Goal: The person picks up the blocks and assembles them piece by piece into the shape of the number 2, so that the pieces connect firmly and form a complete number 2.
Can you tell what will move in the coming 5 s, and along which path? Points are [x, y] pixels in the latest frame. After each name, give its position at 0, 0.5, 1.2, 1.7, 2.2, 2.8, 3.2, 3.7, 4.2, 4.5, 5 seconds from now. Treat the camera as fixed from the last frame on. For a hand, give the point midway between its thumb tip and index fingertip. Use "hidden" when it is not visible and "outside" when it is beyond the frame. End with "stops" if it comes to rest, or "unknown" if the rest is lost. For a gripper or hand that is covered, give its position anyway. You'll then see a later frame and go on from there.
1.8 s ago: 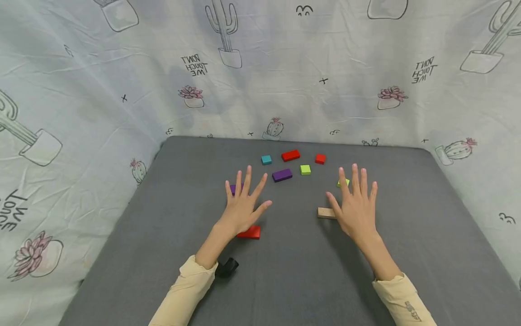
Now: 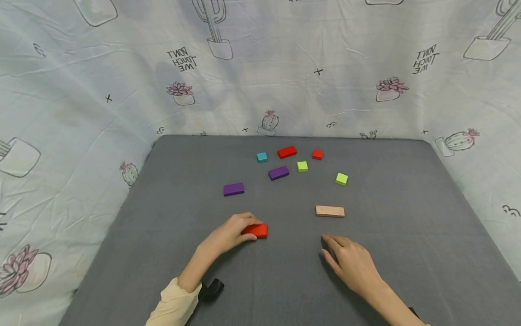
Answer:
red rectangular block: [256, 231] [262, 229] stops
long plain wooden block: [330, 211] [330, 211] [330, 211] [330, 211] [330, 211] [331, 211] [329, 211] [317, 214] [306, 216] [302, 218] [301, 221]
left hand: [258, 233] [263, 232] stops

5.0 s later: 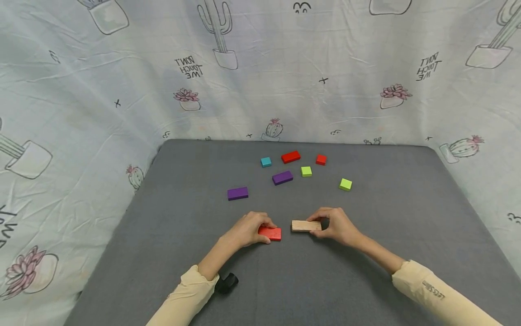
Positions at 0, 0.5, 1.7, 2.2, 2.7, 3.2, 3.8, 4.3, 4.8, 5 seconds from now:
long plain wooden block: [306, 226] [301, 230] [292, 230] [288, 231] stops
left hand: [271, 238] [272, 238] [271, 237] [270, 237] [269, 226] [235, 186] [240, 197] [235, 197] [238, 195] [241, 192]
right hand: [307, 230] [302, 232] [281, 234] [274, 237] stops

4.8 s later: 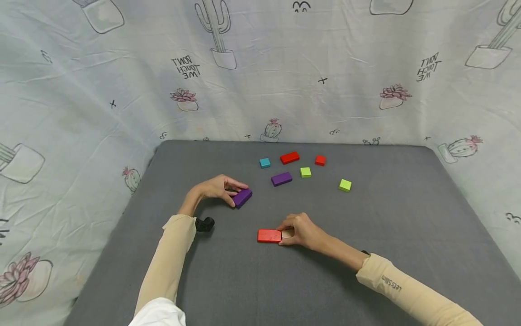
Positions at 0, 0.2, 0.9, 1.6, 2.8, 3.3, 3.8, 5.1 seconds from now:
purple rectangular block: [242, 197] [244, 193] [252, 203] [260, 215] [262, 217] stops
left hand: [238, 198] [241, 195] [248, 206] [257, 216] [260, 216] [264, 216] [264, 216] [263, 229]
right hand: [275, 240] [275, 240] [274, 240] [274, 240] [274, 240] [274, 240] [274, 240] [283, 224]

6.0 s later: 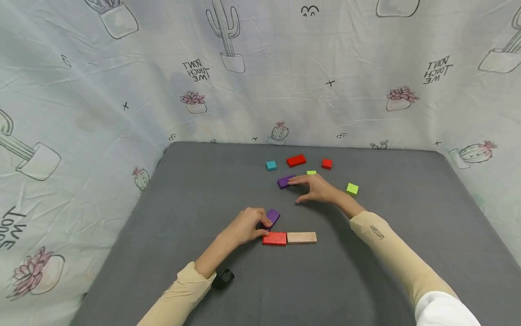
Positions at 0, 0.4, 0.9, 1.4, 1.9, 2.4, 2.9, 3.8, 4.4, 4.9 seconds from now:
purple rectangular block: [286, 182] [286, 182] [287, 182] [286, 182] [282, 191] [284, 198] [284, 200] [278, 204] stops
right hand: [290, 194] [289, 184] [288, 183] [287, 183] [283, 192] [284, 199] [284, 198] [276, 202] stops

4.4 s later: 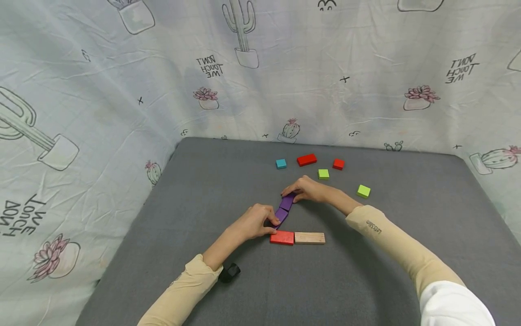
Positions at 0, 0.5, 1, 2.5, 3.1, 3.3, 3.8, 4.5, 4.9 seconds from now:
small lime green block: [364, 191] [364, 191] [364, 191] [364, 191] [333, 164] [320, 159] [298, 164] [289, 175] [288, 183]
right hand: [285, 200] [285, 200] [297, 183] [364, 194] [333, 165] [320, 161] [297, 165] [288, 176] [287, 184]

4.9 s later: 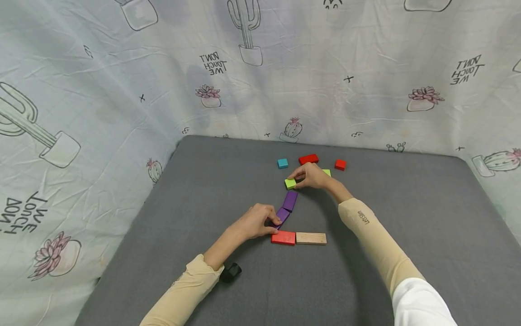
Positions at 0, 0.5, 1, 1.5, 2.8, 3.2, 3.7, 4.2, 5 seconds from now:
small lime green block: [326, 172] [326, 172] [326, 172] [326, 172] [322, 152] [308, 150] [291, 158] [286, 169] [286, 176]
right hand: [289, 184] [291, 186] [292, 186] [323, 169] [322, 154] [308, 151] [290, 159] [286, 169] [285, 178]

